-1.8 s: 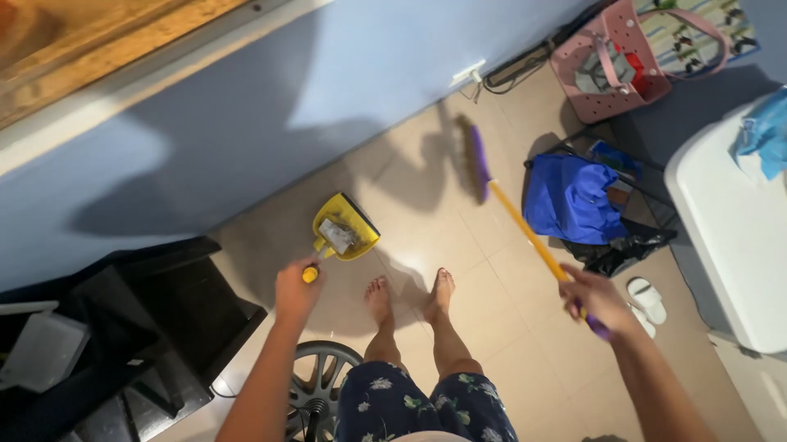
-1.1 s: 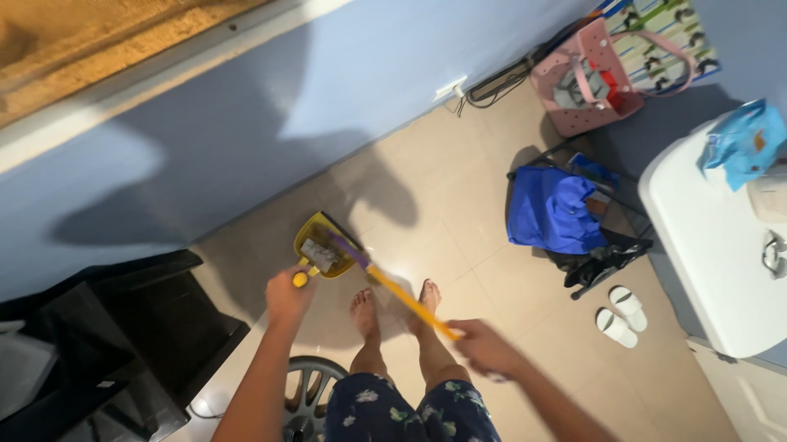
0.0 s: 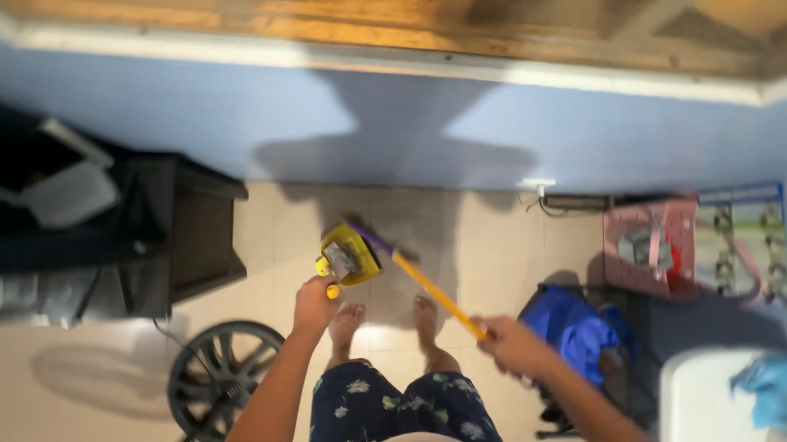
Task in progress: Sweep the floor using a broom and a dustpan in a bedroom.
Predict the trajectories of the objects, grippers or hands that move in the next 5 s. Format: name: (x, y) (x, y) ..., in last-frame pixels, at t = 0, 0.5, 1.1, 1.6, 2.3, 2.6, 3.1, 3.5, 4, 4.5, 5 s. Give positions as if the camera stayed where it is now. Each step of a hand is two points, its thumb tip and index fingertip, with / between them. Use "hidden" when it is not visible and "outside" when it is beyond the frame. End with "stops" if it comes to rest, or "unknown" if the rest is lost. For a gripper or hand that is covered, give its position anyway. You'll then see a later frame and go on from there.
broom with yellow handle and purple head: (401, 260) (392, 250) (423, 200) (412, 264) (397, 290) (332, 264) (298, 255) (329, 220) (318, 205) (333, 218) (343, 241)
yellow long-handled dustpan: (347, 257) (364, 267) (364, 274) (362, 288) (349, 309) (350, 307) (335, 327) (336, 329) (327, 331) (325, 337) (326, 331)
left hand: (338, 291)/(337, 277) (368, 294)/(360, 289) (374, 310)/(366, 304) (374, 311)/(366, 308) (372, 328)/(365, 322) (378, 341)/(369, 334) (376, 387)/(363, 382) (373, 389)/(361, 384) (367, 395)/(354, 390) (362, 407)/(349, 402) (357, 408)/(348, 404)
right hand: (480, 341)/(469, 316) (440, 289)/(436, 287) (493, 240)/(481, 225) (511, 294)/(495, 278) (481, 305)/(468, 293) (439, 257)/(413, 249) (358, 233)/(358, 229) (376, 169)/(375, 169) (385, 197)/(383, 192) (423, 183)/(408, 185) (415, 230)/(412, 225)

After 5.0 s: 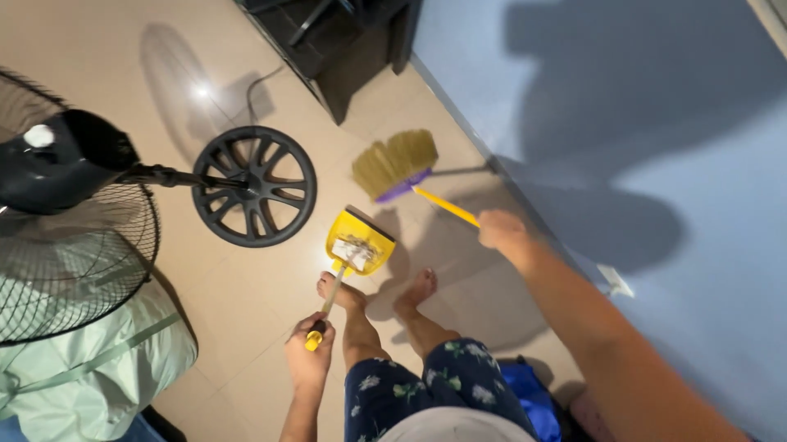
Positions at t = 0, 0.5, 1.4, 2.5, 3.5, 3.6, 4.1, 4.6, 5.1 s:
broom with yellow handle and purple head: (421, 192) (512, 217) (504, 249) (416, 198) (447, 185) (460, 191) (504, 234) (457, 190) (511, 187)
yellow long-handled dustpan: (358, 244) (387, 245) (439, 197) (429, 136) (447, 142) (447, 143) (451, 139) (417, 126) (403, 211)
left hand: (330, 327)/(324, 317) (336, 315)/(332, 305) (371, 231)/(367, 222) (411, 144)/(415, 138) (432, 145)/(434, 142) (431, 144)/(433, 140) (424, 142)/(429, 134) (397, 138)/(402, 130) (364, 255)/(362, 244)
right hand: (488, 234)/(486, 228) (601, 253)/(594, 247) (541, 337)/(535, 318) (399, 297)/(397, 286) (426, 255)/(419, 256) (455, 287)/(449, 270) (469, 297)/(472, 296) (499, 288)/(489, 281) (531, 238)/(523, 240)

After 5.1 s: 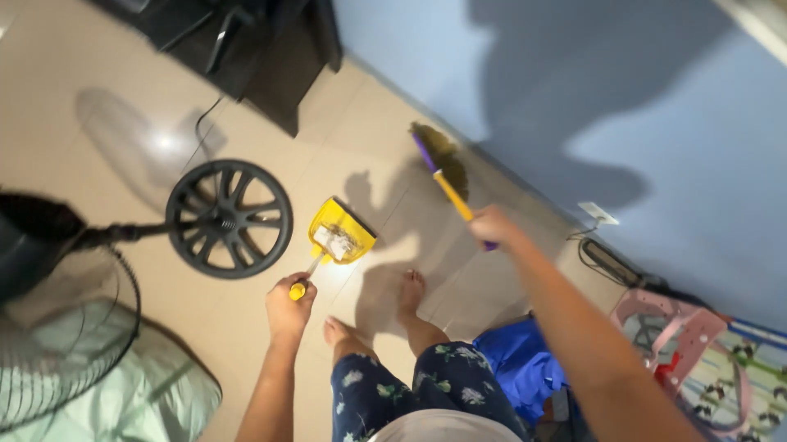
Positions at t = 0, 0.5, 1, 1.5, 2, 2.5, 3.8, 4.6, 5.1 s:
broom with yellow handle and purple head: (443, 183) (369, 301) (301, 197) (344, 295) (313, 137) (441, 205) (366, 338) (362, 337) (346, 264)
yellow long-handled dustpan: (339, 235) (316, 303) (288, 313) (292, 310) (302, 273) (306, 295) (300, 343) (282, 368) (270, 392)
left hand: (310, 286)/(307, 276) (309, 327)/(304, 319) (286, 367)/(282, 357) (295, 343)/(288, 337) (301, 338)/(291, 331) (299, 345)/(291, 337) (302, 367)/(298, 357) (281, 394)/(276, 384) (271, 431)/(265, 419)
right hand: (472, 227)/(466, 230) (433, 354)/(426, 348) (378, 224)/(386, 221) (417, 333)/(418, 327) (408, 168)/(406, 164) (483, 252)/(481, 254) (429, 395)/(426, 394) (427, 390)/(426, 385) (428, 303)/(425, 297)

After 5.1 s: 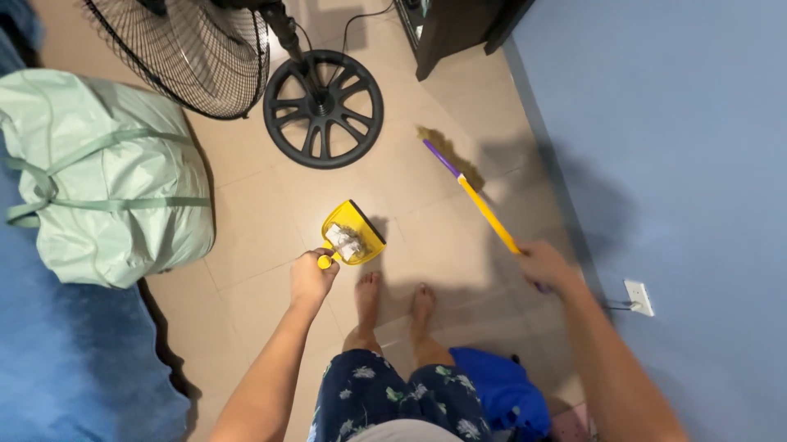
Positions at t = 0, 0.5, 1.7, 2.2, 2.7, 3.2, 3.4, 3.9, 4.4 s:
broom with yellow handle and purple head: (466, 185) (390, 271) (405, 233) (359, 319) (561, 232) (461, 256) (437, 255) (625, 310) (559, 314)
yellow long-handled dustpan: (350, 235) (330, 253) (300, 297) (312, 301) (394, 262) (428, 237) (427, 236) (469, 223) (466, 233)
left hand: (333, 263)/(330, 252) (319, 282)/(313, 273) (289, 349)/(283, 340) (310, 340)/(305, 329) (360, 313)/(355, 303) (401, 280)/(398, 267) (398, 273)/(396, 260) (406, 256)/(403, 249) (408, 259)/(404, 250)
right hand: (516, 255)/(509, 252) (462, 330)/(457, 323) (489, 302)/(483, 287) (419, 390)/(420, 391) (635, 331)/(626, 312) (468, 331)/(462, 330) (468, 335)/(460, 326) (643, 416)/(634, 411) (539, 341)/(539, 343)

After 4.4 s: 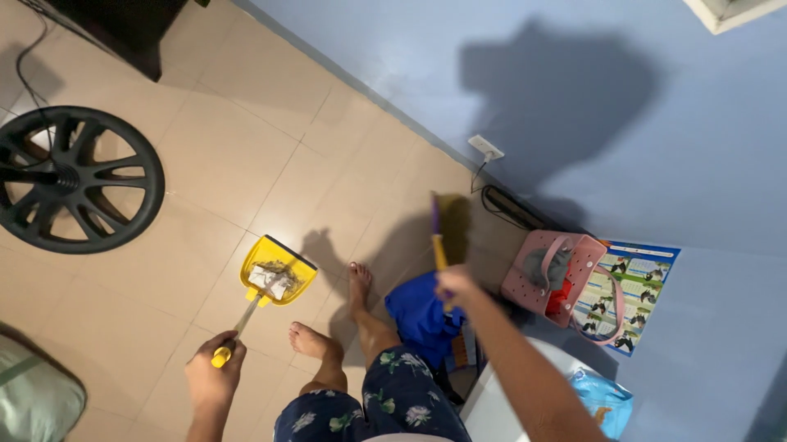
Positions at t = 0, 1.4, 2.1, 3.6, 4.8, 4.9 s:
broom with yellow handle and purple head: (439, 243) (259, 348) outside (107, 190) outside outside
yellow long-handled dustpan: (275, 273) (246, 364) (240, 361) (264, 222) stops
black pedestal fan: (68, 179) (68, 179) (68, 179) outside outside outside
left hand: (239, 341)/(232, 333) outside outside outside outside outside
right hand: (438, 278)/(438, 281) (316, 392)/(313, 390) outside (174, 311)/(197, 288) outside outside

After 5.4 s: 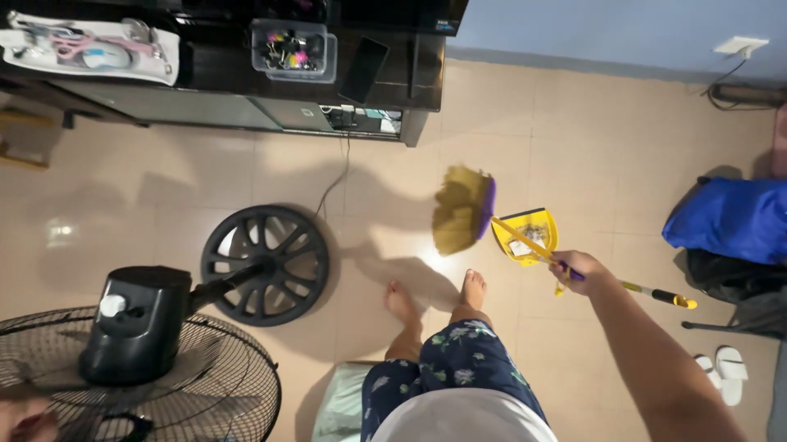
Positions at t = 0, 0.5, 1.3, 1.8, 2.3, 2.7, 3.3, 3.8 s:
broom with yellow handle and purple head: (499, 223) (415, 216) (569, 158) (641, 67) (552, 127) (614, 237) (710, 119) (654, 163)
black pedestal fan: (256, 269) (288, 238) (305, 215) (276, 209) stops
left hand: (81, 410)/(78, 405) (117, 352)/(111, 349) (328, 278)/(326, 265) (635, 319)/(590, 268) (646, 315)/(630, 313) (663, 305)/(643, 304) (674, 297)/(655, 298) (681, 304)/(663, 304)
right hand: (552, 256)/(552, 261) (487, 268)/(481, 270) (649, 173)/(645, 180) (770, 132)/(744, 111) (609, 137)/(601, 141) (701, 241)/(695, 243) outside (728, 174)/(720, 177)

